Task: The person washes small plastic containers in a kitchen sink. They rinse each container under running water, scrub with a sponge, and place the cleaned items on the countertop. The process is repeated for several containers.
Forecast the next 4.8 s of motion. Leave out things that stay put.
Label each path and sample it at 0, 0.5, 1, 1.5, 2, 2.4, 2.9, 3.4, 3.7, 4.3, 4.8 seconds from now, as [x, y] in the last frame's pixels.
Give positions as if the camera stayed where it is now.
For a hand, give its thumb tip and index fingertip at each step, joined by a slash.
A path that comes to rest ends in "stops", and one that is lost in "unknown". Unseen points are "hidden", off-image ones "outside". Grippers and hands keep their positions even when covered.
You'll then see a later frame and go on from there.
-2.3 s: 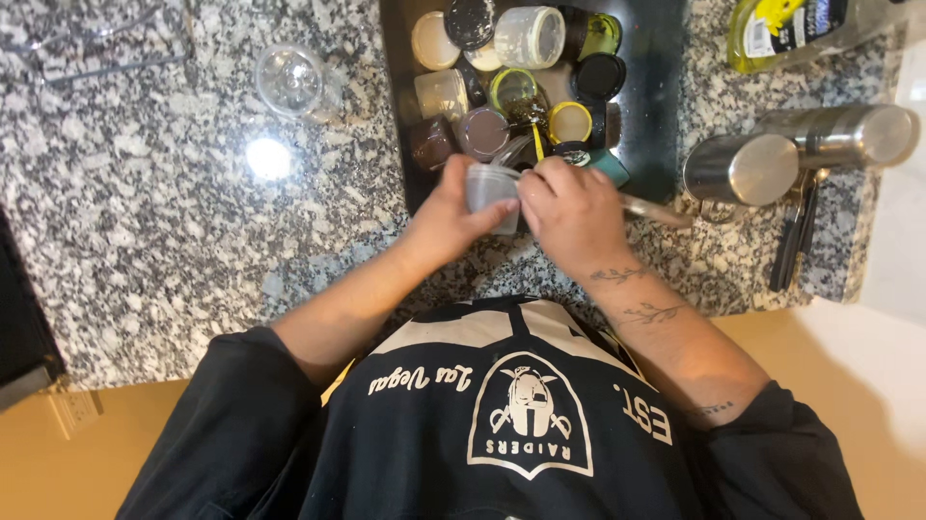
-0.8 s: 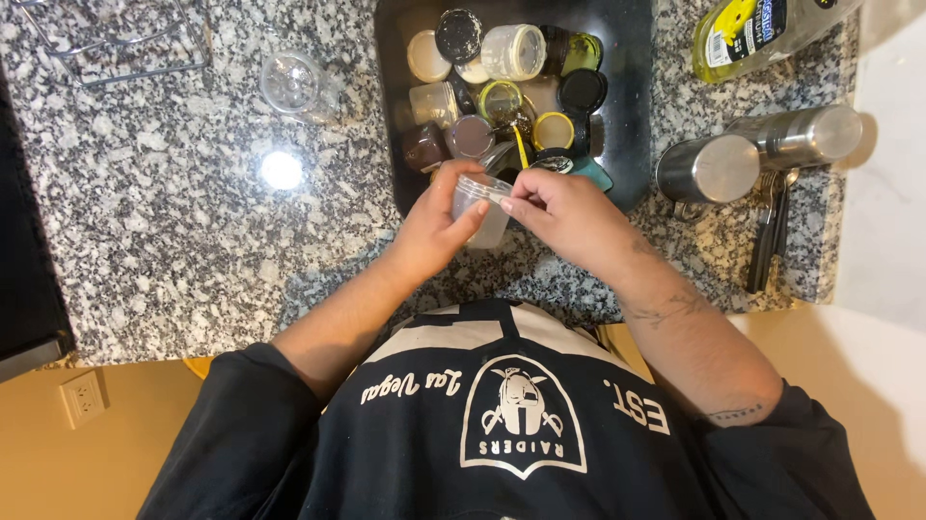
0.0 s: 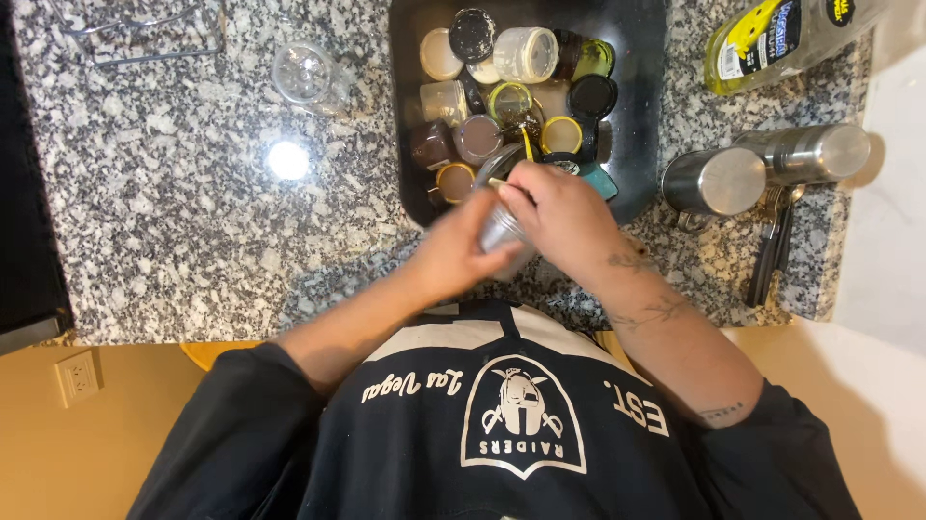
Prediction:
frosted clear plastic jar: [503, 234] [485, 190] [471, 192] [451, 184] [448, 188] [324, 150] [301, 153] [313, 167] [332, 177] [275, 161] [273, 121]
metal table knife: [521, 195] [521, 190] [532, 208] [567, 221] [572, 209] [557, 213] [559, 218] [567, 208] [544, 191] [514, 195] [530, 189]
left hand: [522, 248]/[508, 199] [509, 208]/[475, 151] [500, 236]/[451, 151] [444, 220]/[455, 151] [444, 231]/[430, 160] [268, 162]/[278, 142] [199, 151]/[300, 156] [277, 179]/[334, 178] [260, 177]/[339, 181] [290, 191]/[208, 125] [291, 152]/[187, 92]
right hand: [505, 194]/[514, 198] [514, 188]/[521, 196] [502, 220]/[500, 211] [561, 157]/[572, 148] [573, 190]/[579, 181] [556, 186]/[561, 178] [547, 212]/[565, 202] [560, 201]/[571, 189] [533, 202]/[531, 191] [512, 207]/[510, 202] [523, 206]/[522, 198]

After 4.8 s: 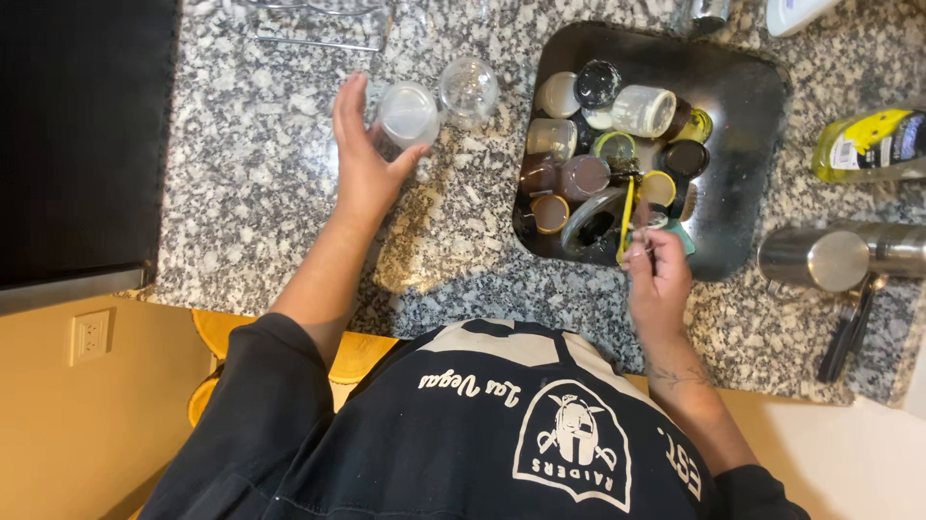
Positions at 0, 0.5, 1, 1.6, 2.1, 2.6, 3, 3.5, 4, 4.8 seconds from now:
metal table knife: [645, 231] [696, 222] [694, 228] [695, 237] [695, 234] [721, 226] [696, 199] [687, 192] [708, 190] [779, 63]
plastic jar with blue label: [550, 139] [550, 139] [550, 139] [545, 133] [580, 124] [632, 167] [645, 179] [650, 185] [617, 172] [655, 122]
left hand: [428, 151]/[359, 76] [490, 241]/[494, 219] [562, 153]/[572, 146] [548, 156]/[529, 117] [556, 150]/[572, 93] [622, 194]/[632, 126] [634, 193]/[645, 144] [633, 206]/[659, 155] [613, 198]/[609, 134] [667, 161]/[643, 92]
right hand: [635, 246]/[634, 238] [683, 247]/[706, 215] [685, 255]/[695, 228] [691, 268]/[697, 243] [692, 269]/[695, 246] [726, 259]/[717, 230] [719, 241]/[706, 208] [701, 222]/[703, 222] [740, 224]/[726, 210] [739, 69]/[725, 56]

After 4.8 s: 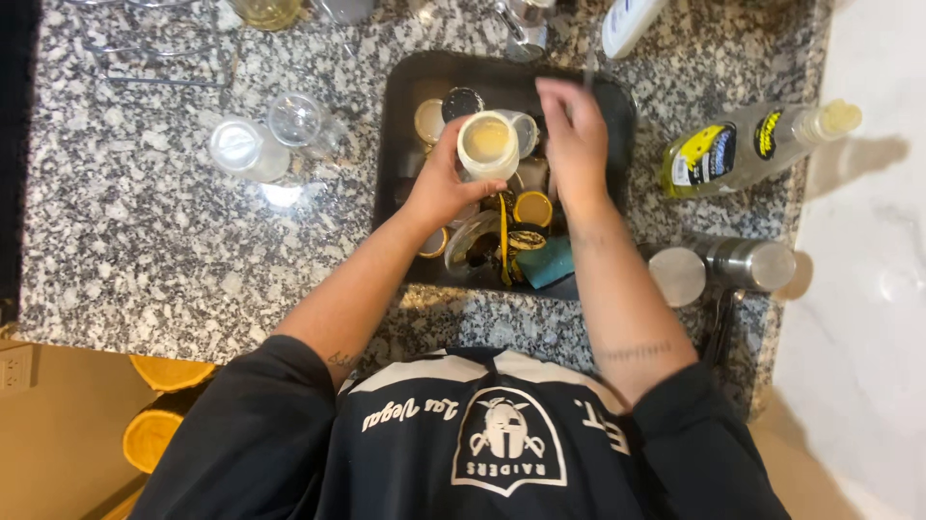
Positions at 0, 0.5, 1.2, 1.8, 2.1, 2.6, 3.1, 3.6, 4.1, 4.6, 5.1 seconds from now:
metal table knife: [586, 90] hidden hidden hidden hidden hidden [544, 195] [556, 286] [565, 307] stops
plastic jar with blue label: [488, 147] [494, 133] [480, 154] [482, 161] [480, 157] [479, 162] [480, 159] [478, 158] [474, 168] [489, 167] [451, 162]
left hand: [506, 184]/[478, 119] [511, 179]/[486, 103] [494, 196]/[473, 131] [489, 203]/[472, 141] [491, 198]/[465, 132] [491, 202]/[464, 136] [495, 195]/[464, 130] [487, 195]/[461, 134] [459, 189]/[461, 133] [495, 186]/[484, 142] [418, 175]/[453, 128]
right hand: [548, 96]/[540, 83] [513, 43]/[504, 25] [511, 59]/[503, 37] [514, 54]/[510, 41] [505, 58]/[504, 39] [507, 61]/[506, 46] [530, 167]/[526, 167] [548, 309]/[553, 300] [571, 320]/[576, 313] stops

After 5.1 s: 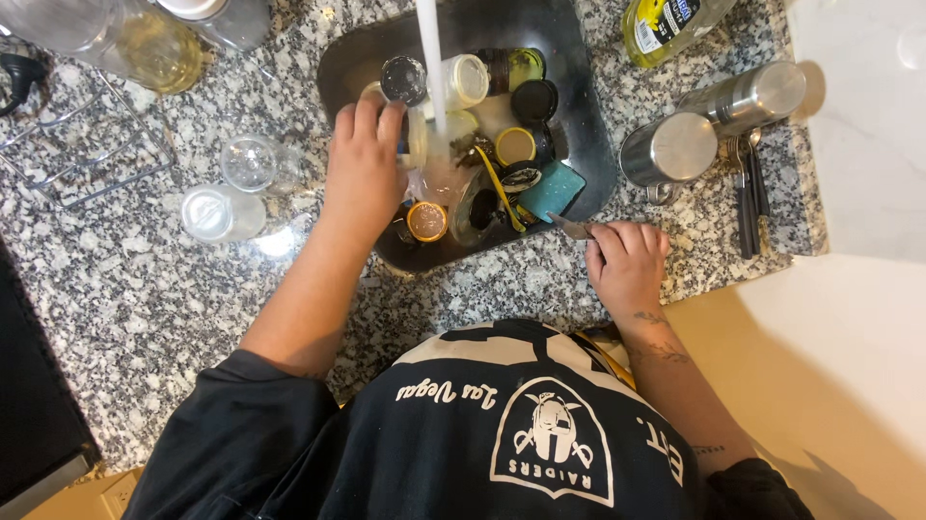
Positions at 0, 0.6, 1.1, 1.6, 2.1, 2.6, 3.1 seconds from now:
plastic jar with blue label: [409, 139] [439, 132] [432, 117] [406, 131] [423, 141] [388, 115] [397, 144]
left hand: [384, 166]/[396, 103] [453, 167]/[412, 118] [445, 154]/[404, 96] [426, 162]/[387, 103] [391, 125]/[404, 112] [403, 126]/[368, 81] [360, 129]/[384, 104]
right hand: [594, 238]/[592, 229] [588, 236]/[594, 230] [602, 243]/[604, 233] [536, 183]/[550, 174] [538, 215]/[564, 170] [544, 200]/[563, 190] [457, 151]/[482, 138]

